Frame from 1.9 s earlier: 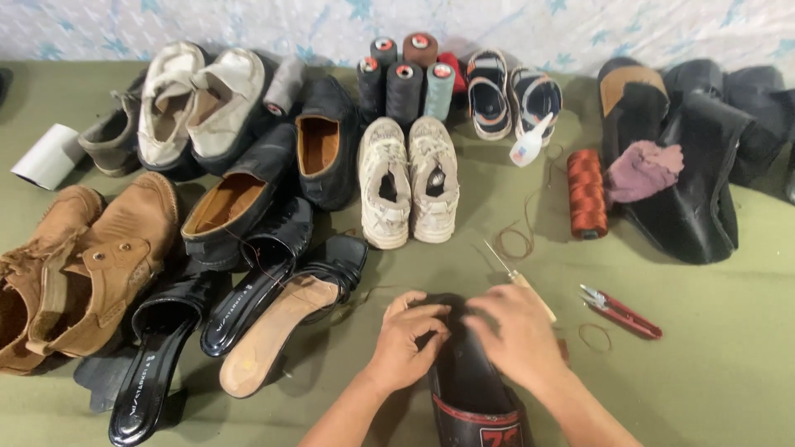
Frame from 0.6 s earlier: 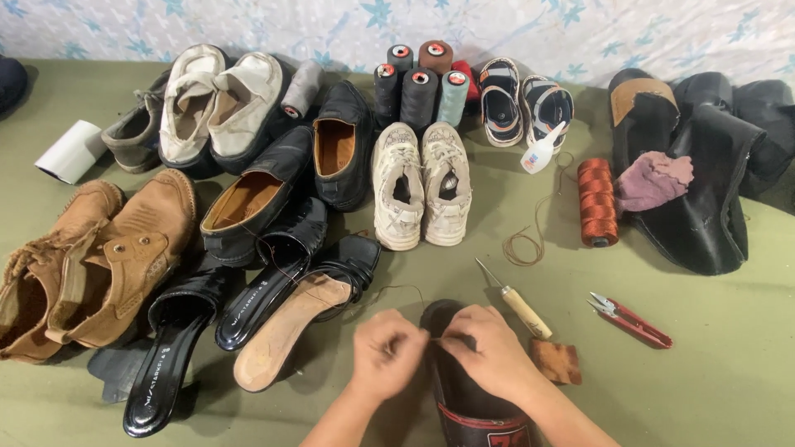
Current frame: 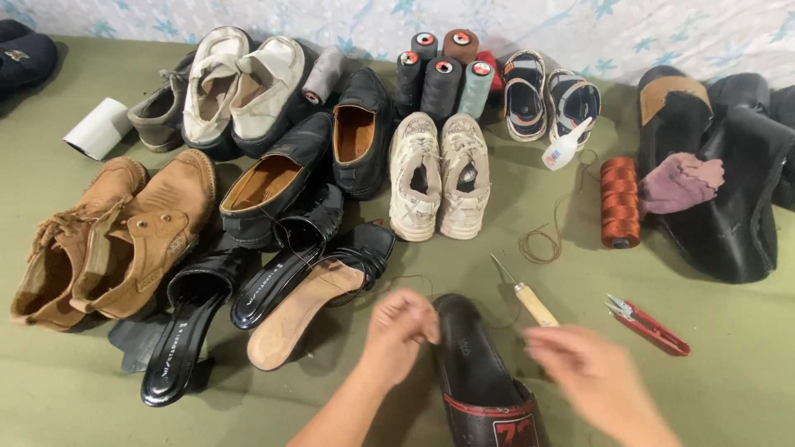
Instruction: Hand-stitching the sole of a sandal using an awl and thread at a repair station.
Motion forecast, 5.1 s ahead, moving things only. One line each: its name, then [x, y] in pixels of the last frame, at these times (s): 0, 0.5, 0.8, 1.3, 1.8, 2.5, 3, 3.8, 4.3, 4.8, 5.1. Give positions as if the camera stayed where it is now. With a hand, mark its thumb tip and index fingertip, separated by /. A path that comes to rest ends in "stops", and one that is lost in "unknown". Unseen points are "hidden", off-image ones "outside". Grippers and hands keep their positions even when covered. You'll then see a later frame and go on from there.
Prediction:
brown stitching thread: [472, 338] [443, 337] [430, 291] [442, 304] [427, 305] [448, 314] [433, 298] [447, 305] [447, 301] [440, 294] [441, 295]
left hand: [428, 313]/[424, 315] [435, 324]/[440, 321] [422, 290]/[423, 290] [439, 299]/[436, 306] [404, 274]/[406, 283] [401, 278]/[386, 252] [421, 295]/[403, 319] [438, 299]/[439, 305] [430, 290]/[434, 301] stops
right hand: [542, 354]/[530, 334] [440, 355]/[433, 351] [630, 354]/[607, 363] [481, 332]/[481, 321] [464, 330]/[464, 331] [470, 319]/[467, 322] [470, 301]/[473, 317] [465, 314]/[460, 328] [467, 312]/[464, 329] [465, 315]/[463, 329] [473, 309]/[466, 320]

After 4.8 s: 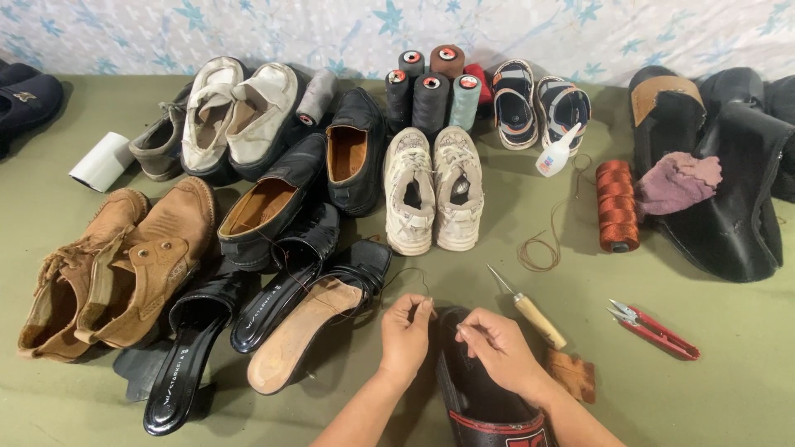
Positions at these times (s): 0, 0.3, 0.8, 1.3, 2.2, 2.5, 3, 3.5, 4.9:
wooden-handled awl: [529, 310] [529, 310] [529, 310] [506, 329] [505, 358] [505, 355] [505, 353] [499, 349] [469, 333]
brown stitching thread: [437, 308] [438, 308] [469, 323] [423, 284] [412, 289] [404, 290] [393, 281] stops
left hand: [427, 302]/[432, 312] [426, 302]/[431, 312] [423, 299]/[428, 310] [424, 299]/[426, 311] [418, 299]/[419, 309] [425, 304]/[416, 281] [446, 337]/[442, 310] [446, 341]/[444, 311] [439, 344]/[445, 310]
right hand: [463, 328]/[461, 343] [471, 322]/[465, 333] [606, 352]/[601, 367] [508, 322]/[514, 311] [505, 370]/[498, 346] [505, 365]/[502, 350] [505, 364]/[500, 344] [502, 358]/[491, 337] [483, 358]/[464, 332]

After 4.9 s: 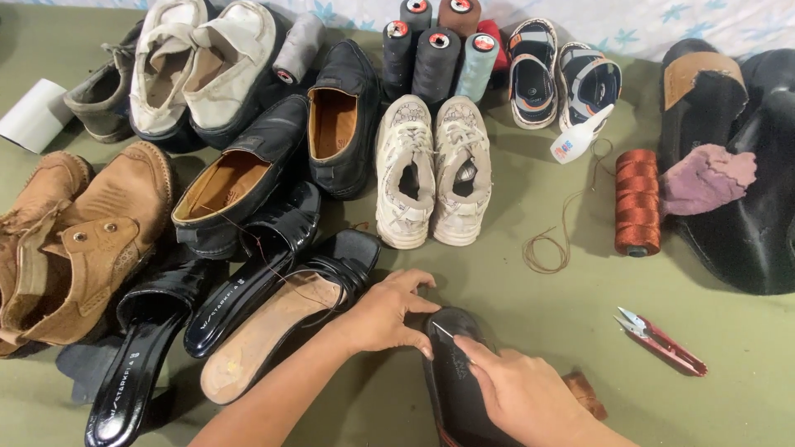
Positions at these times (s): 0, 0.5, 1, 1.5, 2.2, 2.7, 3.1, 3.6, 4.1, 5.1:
wooden-handled awl: [467, 349] [462, 348] [460, 344] [467, 346] [476, 348] [478, 348] [479, 348] [484, 345] [487, 348] [490, 359]
brown stitching thread: [379, 273] [379, 273] [379, 273] [379, 273] [414, 293] [431, 308] [431, 306] [420, 298] [395, 290] [390, 293]
black slide sandal with red trim: [470, 387] [470, 390] [469, 389] [476, 390] [479, 393] [479, 393] [479, 393] [479, 393] [483, 392] [483, 402]
left hand: [431, 356]/[439, 314] [433, 357]/[441, 317] [434, 358]/[440, 316] [433, 357]/[435, 297] [424, 309]/[420, 330] [438, 296]/[434, 306] [430, 295]/[430, 299] [407, 314]/[425, 284] [448, 339]/[439, 292] [448, 352]/[461, 301]
right hand: [479, 372]/[459, 340] [475, 367]/[455, 336] [475, 364]/[453, 332] [478, 361]/[457, 330] [483, 360]/[463, 329] [482, 360]/[462, 329] [483, 360]/[463, 330] [488, 357]/[470, 328] [491, 358]/[471, 332] [497, 361]/[475, 344]

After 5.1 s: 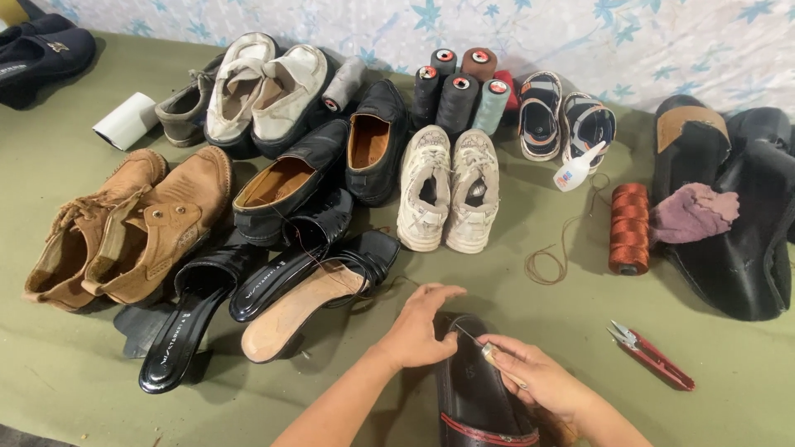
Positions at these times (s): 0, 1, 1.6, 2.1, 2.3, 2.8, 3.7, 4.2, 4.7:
wooden-handled awl: [489, 353] [502, 340] [494, 339] [502, 343] [499, 341] [497, 337] [485, 325] [492, 326] [515, 345]
left hand: [452, 335]/[465, 293] [458, 332]/[451, 318] [450, 334]/[472, 314] [452, 343]/[474, 331] [451, 343]/[472, 331] [451, 341]/[473, 329] [451, 342]/[473, 331] [452, 340]/[472, 328] [450, 339]/[469, 322]
right hand: [495, 352]/[476, 340] [496, 362]/[483, 346] [491, 363]/[480, 348] [495, 384]/[486, 360] [499, 387]/[489, 364] [502, 393]/[492, 360] [500, 398]/[492, 364] [499, 384]/[484, 369] [519, 419]/[512, 384]

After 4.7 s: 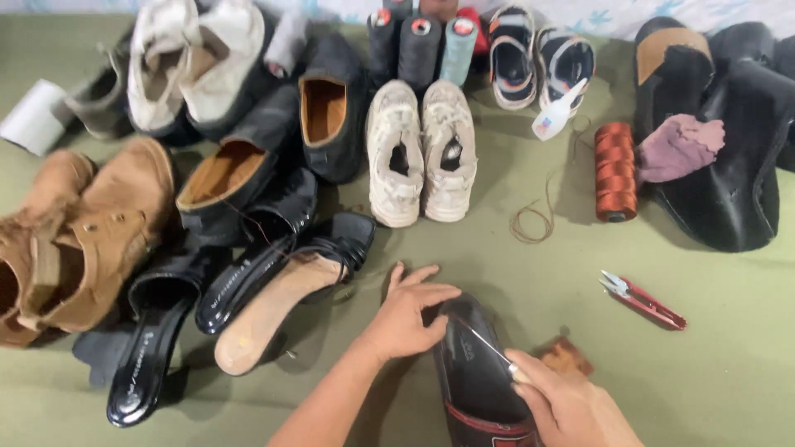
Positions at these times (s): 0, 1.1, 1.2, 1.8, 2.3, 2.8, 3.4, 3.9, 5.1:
wooden-handled awl: [514, 370] [525, 379] [522, 377] [539, 387] [578, 343] [588, 319] stops
brown stitching thread: [383, 271] [404, 267] [404, 266] [406, 266] [406, 267] [405, 268] [455, 312] [428, 321] [456, 296]
left hand: [439, 317]/[457, 296] [454, 309]/[447, 322] [451, 310]/[447, 323] [449, 325]/[449, 326] [446, 325]/[447, 329] [450, 328]/[457, 327] [454, 328]/[459, 328] [389, 317]/[400, 318] [423, 289]/[426, 292]
right hand: [516, 388]/[506, 353] [511, 378]/[503, 341] [511, 374]/[502, 338] [508, 370]/[496, 339] [543, 335]/[537, 302] [480, 310]/[483, 298] [471, 314]/[468, 308] [460, 330]/[466, 334] [522, 336]/[520, 323]

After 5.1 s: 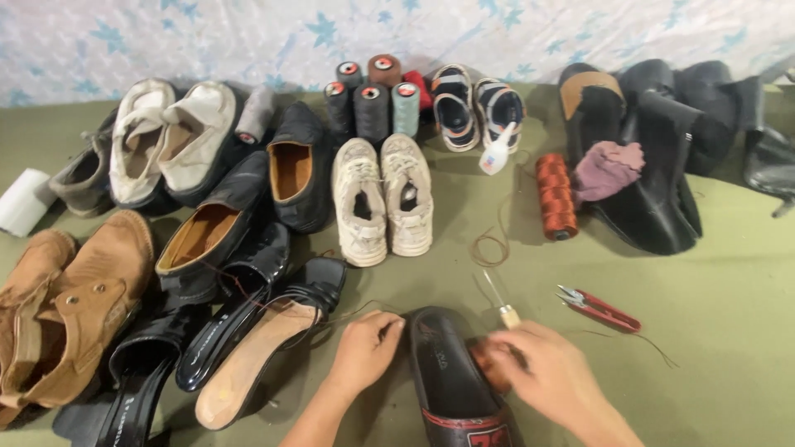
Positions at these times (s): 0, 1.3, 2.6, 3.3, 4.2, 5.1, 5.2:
wooden-handled awl: [508, 314] [508, 314] [508, 314] [508, 314] [508, 314] [511, 343] [507, 343]
brown stitching thread: [429, 325] [415, 319] [382, 278] [374, 291] [429, 324] [388, 286] [389, 285]
left hand: [399, 323]/[403, 326] [410, 315]/[414, 316] [372, 257]/[374, 262] [386, 312]/[385, 301] [415, 309]/[416, 320] stops
right hand: [492, 356]/[491, 343] [434, 354]/[437, 333] [435, 353]/[439, 339] [435, 352]/[439, 338] [450, 348]/[452, 355] [503, 339]/[500, 326] [504, 338]/[506, 309]

